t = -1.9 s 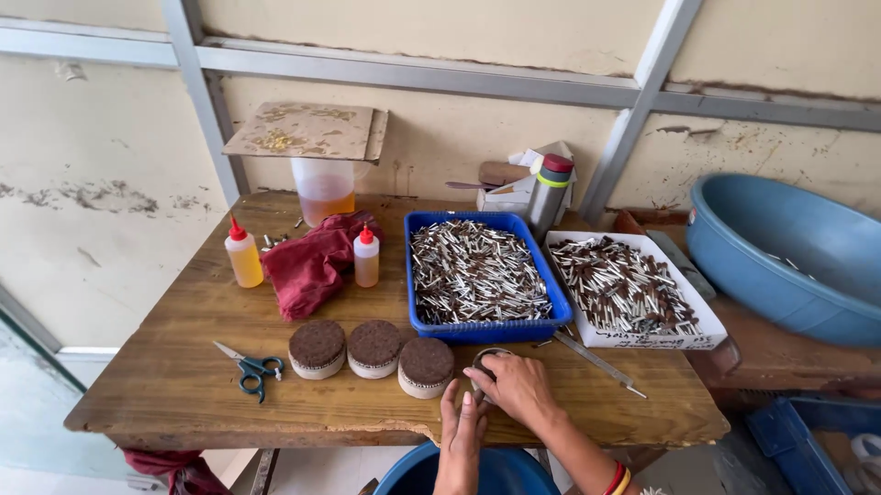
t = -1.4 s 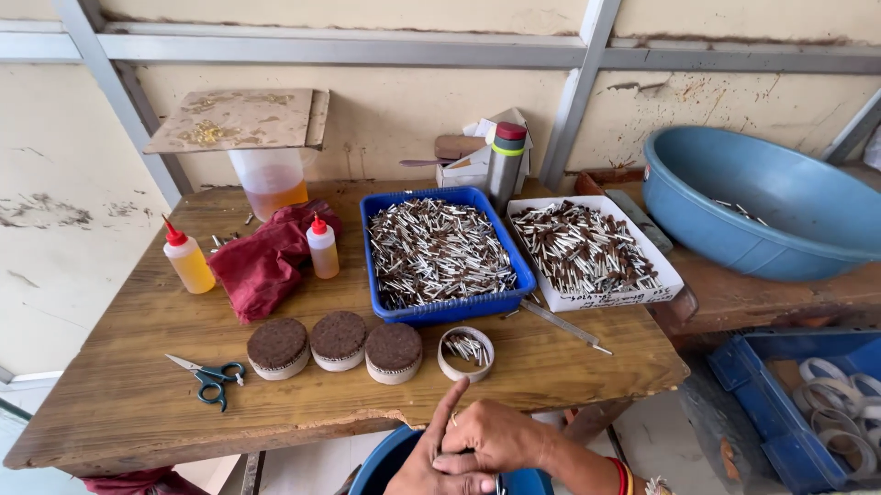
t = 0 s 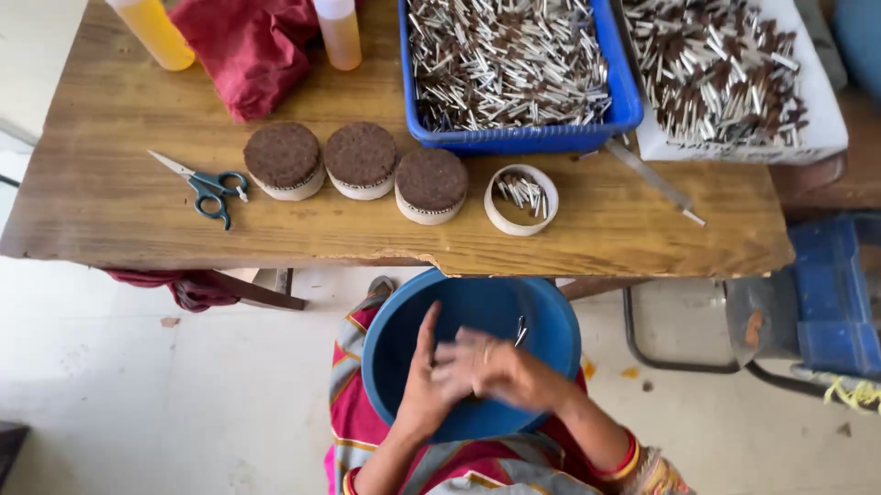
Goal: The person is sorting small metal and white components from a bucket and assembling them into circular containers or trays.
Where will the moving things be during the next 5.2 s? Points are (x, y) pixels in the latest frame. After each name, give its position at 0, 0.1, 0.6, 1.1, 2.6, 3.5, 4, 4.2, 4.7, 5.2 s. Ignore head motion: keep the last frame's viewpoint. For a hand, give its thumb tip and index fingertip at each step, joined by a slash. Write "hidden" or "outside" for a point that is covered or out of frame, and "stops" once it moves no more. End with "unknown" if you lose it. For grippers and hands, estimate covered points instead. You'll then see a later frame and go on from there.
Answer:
bundle of brown brush tips with metal ferrules: hidden (442, 383) (444, 362) (457, 399) (446, 372) (419, 367) (394, 364) (382, 365) (387, 369) (395, 372)
left hand: (477, 381)/(433, 314) (480, 374)/(432, 305) (470, 367)/(447, 329) (475, 385)/(469, 333) (472, 374)/(458, 326) (439, 365)/(434, 334) (415, 365)/(406, 332) (401, 362)/(390, 325) (405, 373)/(399, 339) (417, 369)/(412, 341)
right hand: (471, 389)/(450, 385) (473, 398)/(448, 371) (452, 398)/(444, 332) (450, 426)/(425, 372) (466, 356)/(459, 352) (488, 333)/(481, 341) (482, 353)/(479, 349) (482, 354)/(477, 349) (473, 253)/(476, 238) (483, 333)/(475, 329)

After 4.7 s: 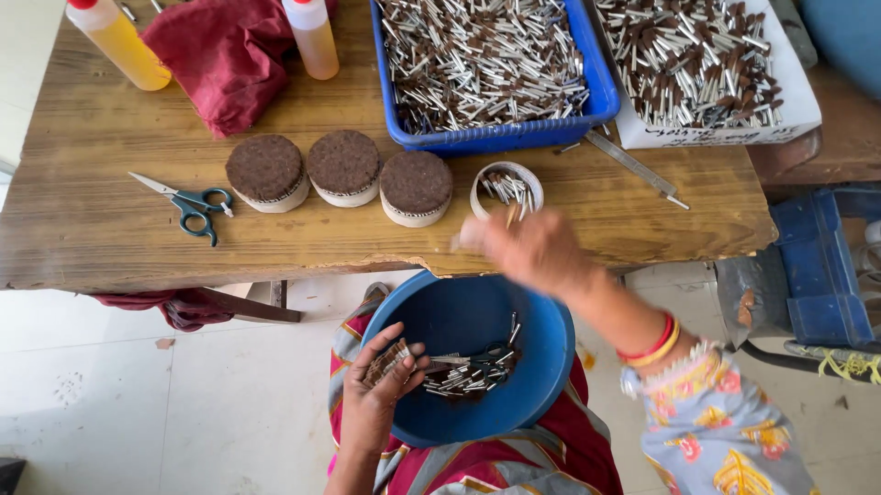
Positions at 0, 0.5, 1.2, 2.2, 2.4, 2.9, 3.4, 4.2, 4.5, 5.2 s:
bundle of brown brush tips with metal ferrules: (388, 363) (396, 365) (419, 367) (425, 373) (440, 365) (445, 363) (444, 362) (385, 367) stops
left hand: (406, 365)/(399, 333) (419, 361)/(412, 334) (439, 365)/(429, 332) (449, 369)/(425, 317) (462, 368)/(439, 313) (466, 365)/(446, 315) (465, 363)/(451, 312) (408, 358)/(399, 328) (404, 357)/(393, 329) (401, 355)/(393, 329)
right hand: (469, 243)/(472, 227) (483, 323)/(475, 320) (474, 380)/(476, 376) (456, 345)/(451, 326) (477, 333)/(463, 331) (497, 312)/(494, 329) (494, 309)/(497, 329) (436, 359)/(437, 370) (448, 386)/(444, 380) (466, 369)/(465, 364)

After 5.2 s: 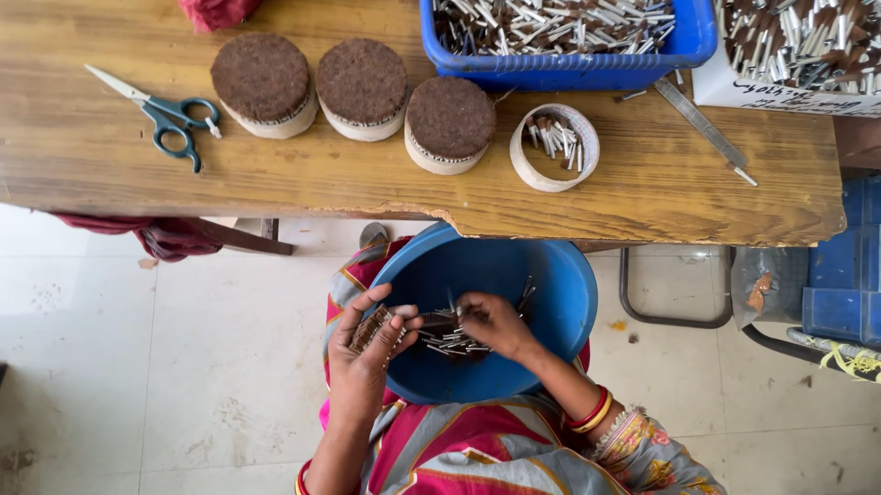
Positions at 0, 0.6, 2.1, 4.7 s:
right hand: (462, 331)/(461, 326) (472, 319)/(452, 321) (468, 309)/(467, 297) (507, 297)/(508, 285)

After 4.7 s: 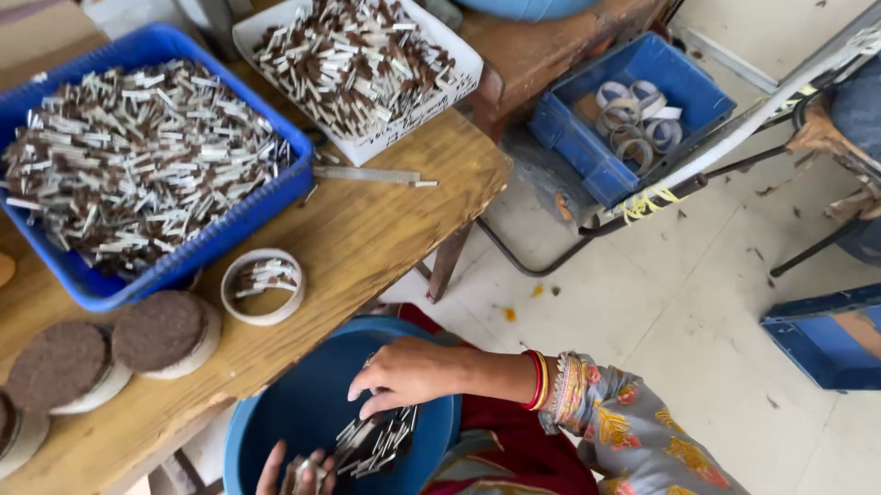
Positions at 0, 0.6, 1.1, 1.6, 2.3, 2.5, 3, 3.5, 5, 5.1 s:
bundle of brown brush tips with metal ferrules: hidden (326, 469) (325, 469) (327, 468) outside outside outside (318, 484) (317, 472) (314, 473)
small handful of brush tips with metal ferrules: hidden hidden hidden hidden hidden hidden (351, 446) (354, 429) (354, 417) (355, 408)
right hand: (363, 403)/(362, 390) (353, 417)/(353, 424) (355, 400)/(353, 407) (344, 408)/(348, 417) (349, 469)/(351, 458) (342, 472)/(340, 461) (344, 457)/(349, 447) (334, 437)/(329, 443) (337, 440)/(335, 444) (330, 436)/(328, 438)

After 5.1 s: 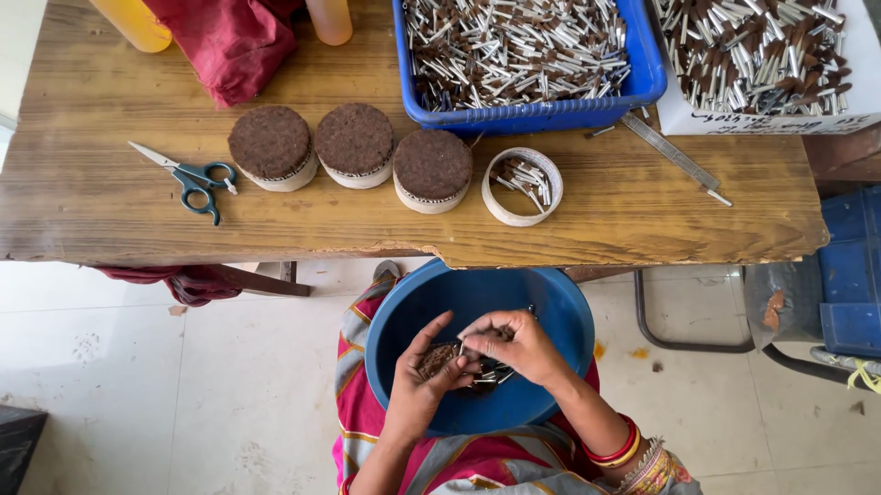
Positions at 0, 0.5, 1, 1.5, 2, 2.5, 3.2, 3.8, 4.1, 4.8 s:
left hand: (463, 362)/(451, 316) (463, 363)/(451, 315) (459, 358)/(445, 311) (459, 356)/(445, 313) (461, 359)/(442, 306) (464, 364)/(448, 308) (443, 352)/(443, 330) (458, 360)/(439, 305) (463, 358)/(443, 304) (455, 347)/(459, 332)
right hand: (467, 342)/(462, 343) (476, 334)/(473, 339) (471, 332)/(469, 338) (468, 322)/(462, 322) (478, 320)/(477, 328) (467, 327)/(463, 332) (490, 181)/(489, 161) (476, 319)/(473, 328) (468, 321)/(466, 326) (454, 336)/(447, 330)

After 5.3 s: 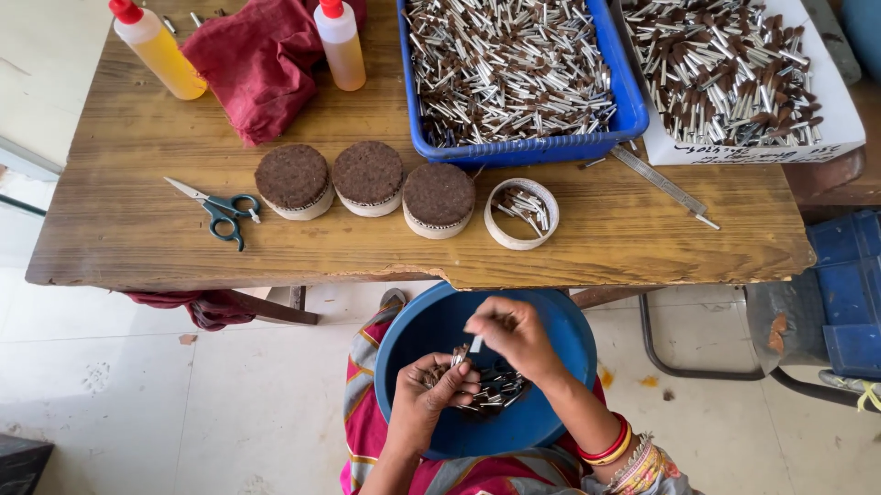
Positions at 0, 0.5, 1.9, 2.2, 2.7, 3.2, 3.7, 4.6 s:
small handful of brush tips with metal ferrules: (504, 322) (482, 346) hidden (500, 353) (497, 357) hidden hidden hidden
left hand: (461, 366)/(467, 364) (457, 363)/(471, 361) (475, 378)/(455, 325) (478, 378)/(458, 326) (477, 379)/(456, 323) (480, 385)/(461, 328) (467, 375)/(460, 339) (449, 357)/(441, 327)
right hand: (470, 333)/(469, 339) (462, 340)/(460, 346) (495, 334)/(491, 347) (490, 339)/(486, 352) (489, 344)/(484, 354) (481, 347)/(479, 357) (475, 349)/(461, 359) (495, 256)/(491, 248)

